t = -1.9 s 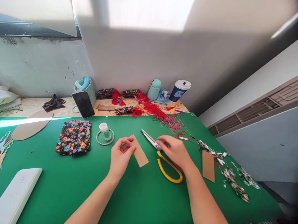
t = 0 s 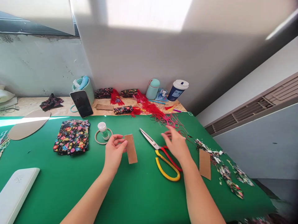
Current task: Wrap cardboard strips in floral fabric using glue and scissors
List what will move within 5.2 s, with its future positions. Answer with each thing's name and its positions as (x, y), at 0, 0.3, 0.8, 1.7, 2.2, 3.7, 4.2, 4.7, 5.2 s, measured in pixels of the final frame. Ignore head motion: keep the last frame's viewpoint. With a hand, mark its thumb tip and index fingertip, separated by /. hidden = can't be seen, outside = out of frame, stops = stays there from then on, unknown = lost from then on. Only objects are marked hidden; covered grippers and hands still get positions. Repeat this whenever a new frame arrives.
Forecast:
narrow brown cardboard strip: (131, 149) (130, 147) (133, 143) (137, 146) (134, 147) (134, 144) (140, 145) (139, 148) (138, 147)
red and yellow handled scissors: (161, 152) (160, 152) (165, 142) stops
left hand: (129, 140)/(123, 138) (130, 140)/(128, 138) (131, 142)/(134, 141) (134, 148)/(138, 142) (134, 148)/(137, 143) (130, 142)/(127, 136) (136, 150)/(136, 151) (136, 159)/(135, 157) (135, 156)/(136, 148)
right hand: (165, 134)/(166, 128) (151, 147)/(150, 140) (154, 134)/(153, 130) (141, 146)/(141, 147) (159, 130)/(153, 141) (141, 141)/(139, 141) (146, 137)/(146, 132) (140, 138)/(139, 134) (140, 138)/(138, 135)

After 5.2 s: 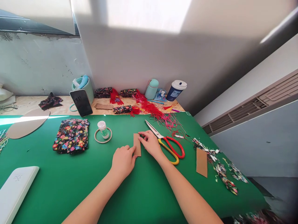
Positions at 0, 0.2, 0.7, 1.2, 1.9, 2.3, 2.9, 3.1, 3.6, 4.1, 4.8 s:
narrow brown cardboard strip: (137, 144) (136, 145) (143, 152) stops
black floral fabric sheet: (72, 135) (72, 135) (71, 132) (84, 139) (148, 148) (146, 148) (146, 148) (145, 149) (132, 131) (130, 139) (134, 141)
thin tape roll: (103, 134) (103, 134) (103, 134) (103, 134) (103, 134) (104, 134) (99, 120) stops
small clear bottle with white cap: (103, 129) (103, 129) (103, 129) (103, 129) (103, 129) (102, 129) (97, 116) stops
left hand: (134, 155)/(135, 146) (133, 156)/(134, 149) (83, 134)/(74, 131) (81, 141)/(80, 142) (115, 144)/(114, 139) (109, 137)/(103, 133) (104, 124)/(100, 120) (104, 124)/(96, 118) (130, 132)/(129, 127) (128, 134)/(131, 134) (110, 129)/(112, 126)
right hand: (139, 137)/(137, 134) (139, 137)/(138, 132) (138, 139)/(137, 133) (138, 139)/(137, 130) (144, 140)/(143, 136) (141, 142)/(141, 137) (140, 142)/(139, 137) (140, 143)/(138, 138) (135, 135)/(129, 127) (129, 144)/(129, 137) (153, 126)/(155, 123)

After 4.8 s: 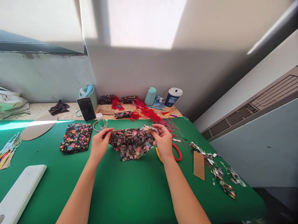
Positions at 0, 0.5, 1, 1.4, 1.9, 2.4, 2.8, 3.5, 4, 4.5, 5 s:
black floral fabric sheet: (132, 142) (135, 144) (133, 148) (128, 133) (124, 152) (125, 166) (125, 167) (125, 163) stops
left hand: (111, 132)/(113, 129) (109, 136)/(109, 132) (106, 135)/(106, 133) (104, 116)/(106, 114) (97, 180)/(102, 176) (96, 179)/(98, 168) (121, 159)/(116, 136) (110, 165)/(110, 138) (111, 163)/(110, 139) (107, 157)/(107, 138) (98, 151)/(104, 138)
right hand: (149, 129)/(152, 126) (157, 126)/(157, 125) (157, 128)/(155, 126) (153, 112)/(154, 113) (158, 170)/(150, 170) (156, 181)/(152, 167) (137, 160)/(136, 135) (146, 167)/(140, 137) (146, 168)/(140, 137) (149, 149)/(148, 129) (144, 153)/(142, 139)

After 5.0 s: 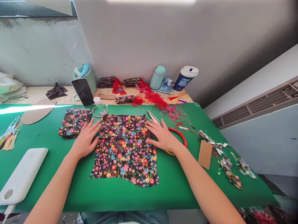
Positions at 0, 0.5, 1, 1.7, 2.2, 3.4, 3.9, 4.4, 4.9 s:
left hand: (98, 137)/(103, 124) (104, 143)/(109, 130) (107, 147)/(109, 129) (107, 146)/(109, 130) (107, 147)/(109, 130) (110, 145)/(110, 128) (124, 141)/(119, 124) (121, 143)/(116, 126) (121, 143)/(116, 126)
right hand: (146, 140)/(144, 126) (147, 139)/(143, 126) (146, 140)/(144, 128) (147, 139)/(143, 126) (147, 140)/(143, 126) (150, 136)/(144, 125) (151, 135)/(146, 126) (149, 135)/(145, 125) (148, 138)/(145, 126)

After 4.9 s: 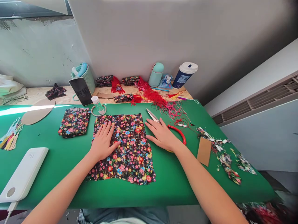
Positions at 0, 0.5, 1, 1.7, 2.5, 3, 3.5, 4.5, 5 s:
narrow brown cardboard strip: hidden hidden (136, 131) (147, 126) (143, 133) (139, 139) stops
black floral fabric sheet: (121, 147) (121, 148) (108, 159) (115, 143) (119, 129) stops
left hand: (120, 141)/(115, 124) (129, 148)/(129, 123) (112, 156)/(112, 131) (133, 145)/(133, 125) (136, 130)/(138, 114) (136, 127)/(138, 115) (135, 128)/(138, 115) (136, 129)/(138, 115) (134, 126)/(138, 115)
right hand: (146, 136)/(144, 124) (146, 136)/(144, 123) (141, 139)/(139, 124) (144, 135)/(146, 115) (142, 144)/(141, 121) (139, 152)/(136, 126) (140, 153)/(136, 125) (144, 136)/(136, 132) (141, 150)/(136, 132)

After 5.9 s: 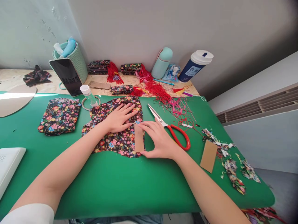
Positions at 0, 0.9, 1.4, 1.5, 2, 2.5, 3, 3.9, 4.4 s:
right hand: (141, 150)/(137, 126) (140, 154)/(135, 126) (142, 140)/(136, 130) (142, 139)/(135, 134) (143, 139)/(135, 138) (141, 142)/(135, 138) (139, 155)/(136, 137) (140, 156)/(135, 129) (139, 153)/(134, 132)

